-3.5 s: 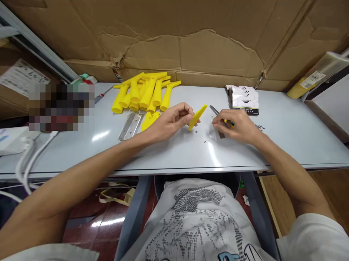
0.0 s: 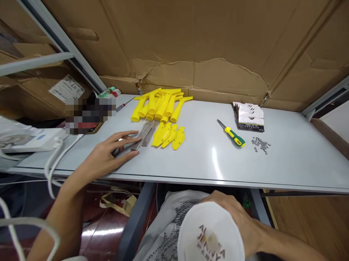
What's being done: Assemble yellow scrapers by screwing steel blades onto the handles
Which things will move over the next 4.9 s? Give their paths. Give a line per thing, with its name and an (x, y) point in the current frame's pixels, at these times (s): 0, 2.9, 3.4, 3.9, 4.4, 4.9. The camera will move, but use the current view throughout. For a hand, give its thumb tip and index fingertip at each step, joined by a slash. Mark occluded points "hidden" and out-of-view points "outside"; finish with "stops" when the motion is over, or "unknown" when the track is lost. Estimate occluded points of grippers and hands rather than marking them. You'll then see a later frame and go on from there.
yellow scraper handle: hidden hidden hidden hidden (151, 101) (171, 77)
left hand: (139, 149)/(144, 139) (156, 92)/(153, 94) (155, 93)/(153, 92) (162, 101)/(156, 97) (156, 99)/(148, 92) (166, 96)/(161, 75)

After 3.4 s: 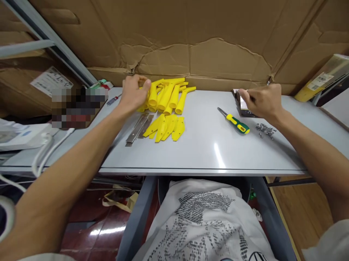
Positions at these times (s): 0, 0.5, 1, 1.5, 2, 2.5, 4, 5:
yellow scraper handle: hidden hidden (145, 92) (164, 59) (204, 115) (198, 141) (199, 144) (199, 144)
left hand: (149, 82)/(147, 81) (157, 90)/(150, 88) (151, 89)/(141, 81) (160, 80)/(152, 56) (182, 117)/(189, 99) (176, 128)/(182, 126) (173, 124)/(169, 121) unknown
right hand: (241, 91)/(256, 103) (250, 98)/(263, 107) (242, 104)/(254, 113) (245, 97)/(244, 100) (230, 118)/(229, 117) (229, 129)/(222, 131) (232, 133)/(219, 137) (232, 122)/(224, 122)

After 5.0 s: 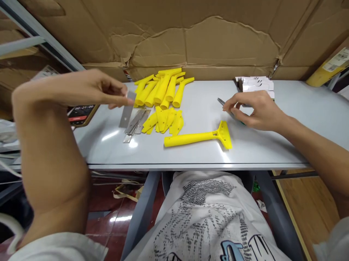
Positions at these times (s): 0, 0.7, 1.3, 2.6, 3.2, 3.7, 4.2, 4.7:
yellow scraper handle: (197, 138) (197, 138) (197, 138) (200, 125) (204, 132) (194, 130) (189, 128) (181, 132)
steel scraper blade: hidden (221, 107) (223, 110) (232, 116) (212, 124) stops
right hand: (233, 113)/(225, 113) (220, 110)/(222, 110) (223, 119)/(221, 104) (220, 110)/(224, 100) (225, 103)/(228, 98) (248, 94)/(251, 97) (246, 99)/(245, 103) (245, 99)/(245, 103)

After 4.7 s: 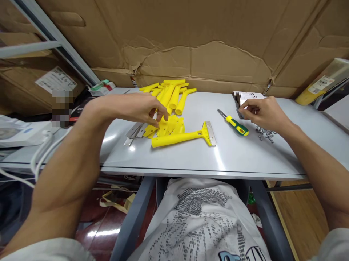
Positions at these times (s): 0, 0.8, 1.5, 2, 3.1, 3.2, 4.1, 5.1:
yellow plastic clamp plate: (179, 128) (179, 128) (179, 128) (186, 125) (197, 116) (201, 118) (216, 124) (209, 137)
left hand: (160, 120)/(165, 119) (185, 125)/(184, 128) (185, 122)/(185, 126) (186, 117)/(191, 123) (192, 114)/(193, 115) (196, 115)/(195, 117) (199, 138)/(204, 122) (198, 139)/(205, 129)
right hand: (242, 112)/(242, 115) (237, 116)/(236, 119) (241, 107)/(239, 112) (240, 108)/(237, 113) (231, 111)/(232, 111) (222, 126)/(220, 107) (218, 143)/(215, 118) (210, 153)/(207, 136)

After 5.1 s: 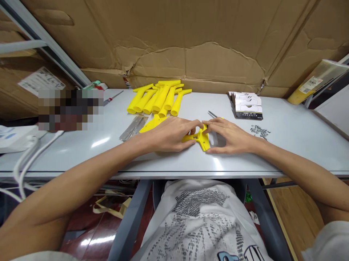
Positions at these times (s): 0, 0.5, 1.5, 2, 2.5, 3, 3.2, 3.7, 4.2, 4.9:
yellow plastic clamp plate: (204, 138) (207, 133) (207, 128) (207, 128) (206, 126) (207, 129) (207, 131) stops
yellow scraper handle: (184, 138) (184, 134) (176, 130) (176, 130) (177, 128) (176, 130) (176, 131) (177, 137) (180, 137) (181, 138)
steel scraper blade: (211, 134) (213, 134) (213, 125) (211, 124) (211, 123) (212, 127) (212, 130) (211, 132) hidden hidden
small dark screw: hidden hidden hidden hidden hidden (262, 112) (233, 122) (211, 125) (205, 131) hidden
left hand: (194, 140)/(201, 130) (199, 136)/(202, 131) (206, 129)/(201, 128) (207, 129)/(199, 129) (208, 127)/(196, 124) (206, 131)/(198, 128) (208, 134)/(199, 130) (207, 135)/(202, 134) (209, 134)/(203, 134) (206, 136)/(203, 135)
right hand: (207, 154)/(203, 136) (210, 146)/(201, 133) (244, 96)/(245, 100) (214, 136)/(217, 136) (264, 113)/(273, 117) (262, 113)/(261, 113) (236, 119)/(237, 117) (216, 127)/(211, 129) (207, 133)/(206, 132) (209, 132)/(208, 134)

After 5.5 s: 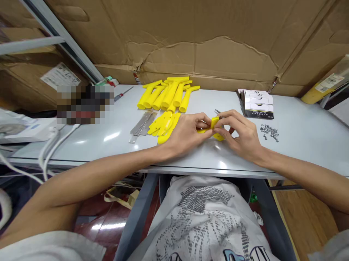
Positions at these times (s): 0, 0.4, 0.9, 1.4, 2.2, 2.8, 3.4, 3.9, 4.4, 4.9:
yellow plastic clamp plate: (216, 128) (218, 129) (219, 131) (219, 133) (224, 147) (220, 137) (219, 133) (221, 131) (224, 133) (222, 130)
yellow scraper handle: (189, 134) (190, 134) (191, 135) (191, 136) (190, 136) (183, 130) (180, 128) (179, 130) (181, 131) (180, 128)
steel scraper blade: hidden (223, 127) (225, 130) (224, 132) (230, 148) (225, 145) (224, 136) (228, 129) stops
small dark screw: hidden hidden hidden hidden (226, 135) (220, 139) (218, 138) hidden hidden hidden
left hand: (216, 131)/(210, 131) (220, 131)/(211, 130) (218, 132)/(210, 134) (219, 133)/(209, 135) (215, 151)/(218, 151) (212, 142)/(213, 143) (206, 144)/(212, 145) (204, 146)/(209, 149) (210, 146)/(215, 147) (209, 140)/(213, 142)
right hand: (217, 129)/(217, 129) (214, 128)/(219, 122) (257, 100)/(259, 107) (262, 123)/(263, 125) (227, 137)/(227, 137) (222, 141)/(220, 142) (220, 142)/(220, 139) (218, 149)/(223, 115) (217, 150)/(220, 136) (226, 142)/(214, 123)

